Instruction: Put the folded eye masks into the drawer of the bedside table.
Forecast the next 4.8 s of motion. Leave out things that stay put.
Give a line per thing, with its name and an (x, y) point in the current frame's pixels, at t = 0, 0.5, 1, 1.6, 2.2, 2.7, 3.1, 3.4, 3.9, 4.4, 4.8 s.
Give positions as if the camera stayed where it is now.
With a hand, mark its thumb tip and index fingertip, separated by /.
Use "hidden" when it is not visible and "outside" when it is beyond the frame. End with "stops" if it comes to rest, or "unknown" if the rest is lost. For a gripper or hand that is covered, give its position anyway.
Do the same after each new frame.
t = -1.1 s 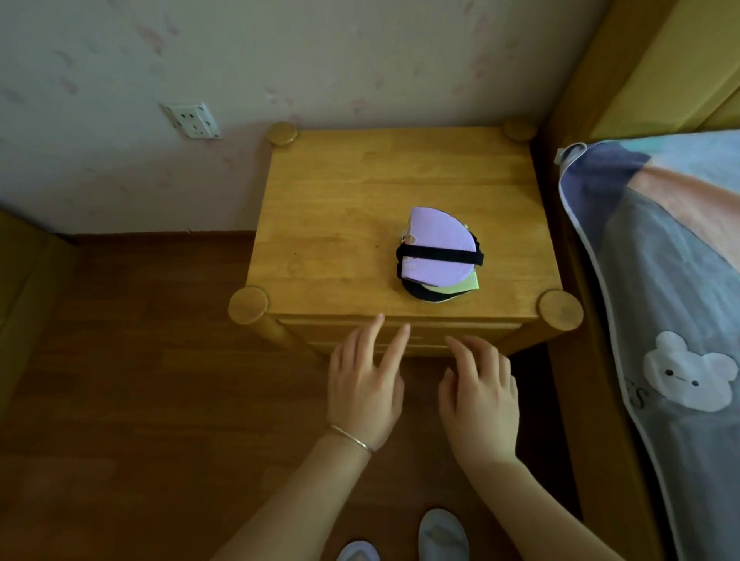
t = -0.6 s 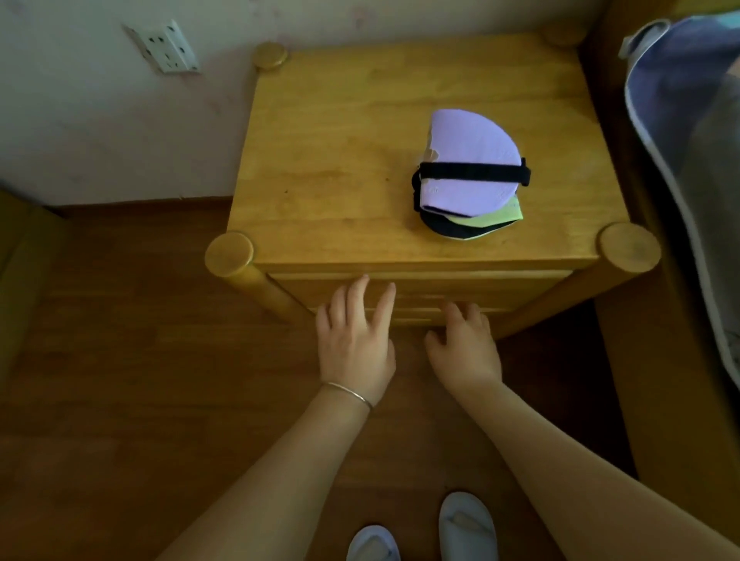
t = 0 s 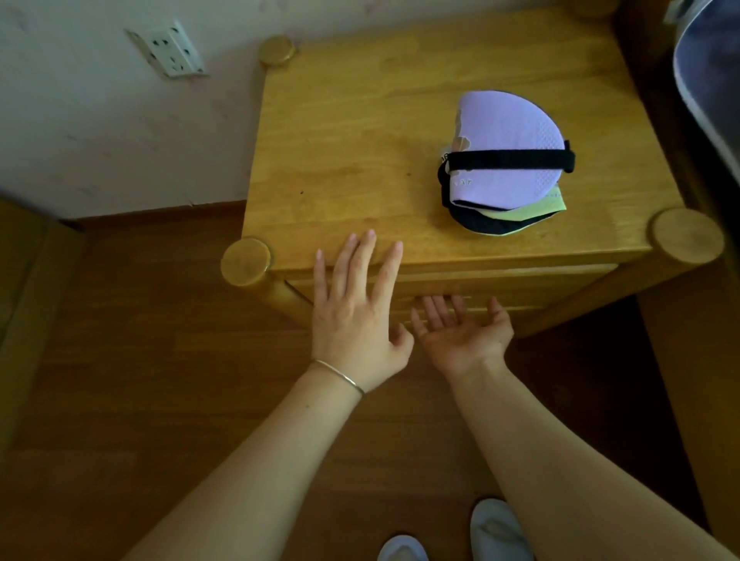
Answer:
wooden bedside table drawer: (445, 286) (453, 316) (465, 377) (458, 379) stops
folded purple and green eye masks: (504, 160) (504, 160) (504, 160) (504, 160) (504, 167) (504, 175) (501, 164) (489, 222) (496, 357) (503, 339) (505, 355)
left hand: (399, 330)/(393, 244) (433, 313)/(396, 241) (424, 310)/(395, 240) (408, 293)/(388, 219) (493, 164)/(443, 144) (491, 173)/(463, 134) (488, 158)/(440, 114) (472, 224)/(429, 134) (498, 372)/(493, 304) (487, 367)/(497, 304) (483, 377)/(505, 320)
right hand: (483, 294)/(446, 285) (498, 364)/(452, 337) (503, 464)/(460, 435) (554, 364)/(544, 327) (527, 160)/(552, 118) (520, 182)/(534, 134) (525, 156)/(550, 102) (522, 225)/(536, 154) (507, 374)/(507, 315) (509, 354)/(514, 295) (499, 377)/(522, 310)

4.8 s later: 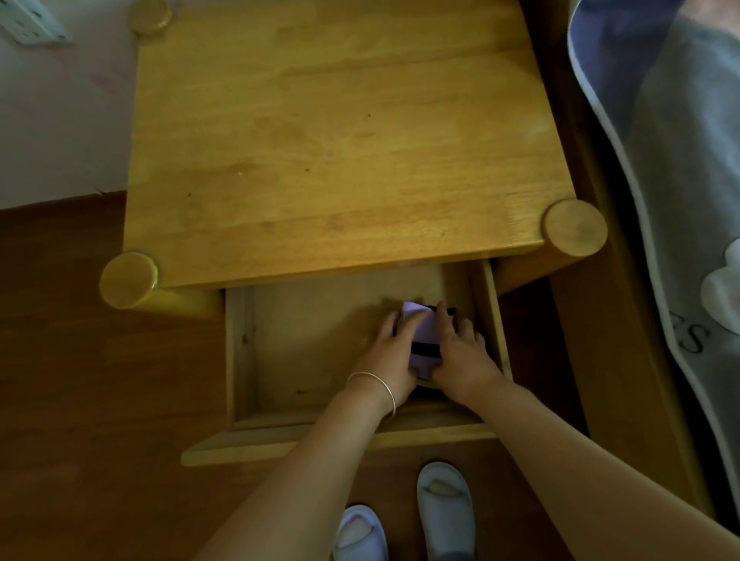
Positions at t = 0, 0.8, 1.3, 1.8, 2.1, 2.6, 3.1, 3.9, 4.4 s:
wooden bedside table drawer: (341, 370) (341, 370) (341, 370) (341, 370) (341, 370) (341, 370) (371, 362) (380, 299) (382, 298)
folded purple and green eye masks: (425, 345) (377, 340) (295, 355) (286, 349) (279, 359) (266, 376) (266, 376) hidden hidden
left hand: (406, 368)/(426, 310) (352, 340)/(371, 302) (275, 362)/(291, 317) (300, 376)/(290, 320) (291, 382)/(280, 322) (315, 471)/(303, 396) (282, 429)/(298, 352) (285, 307)/(284, 215) (274, 286)/(285, 223)
right hand: (421, 366)/(443, 298) (380, 351)/(394, 303) (313, 370)/(310, 326) (305, 383)/(295, 322) (334, 374)/(327, 306) (436, 439)/(446, 363) (475, 458)/(465, 341) (448, 298)/(444, 202) (466, 266)/(440, 195)

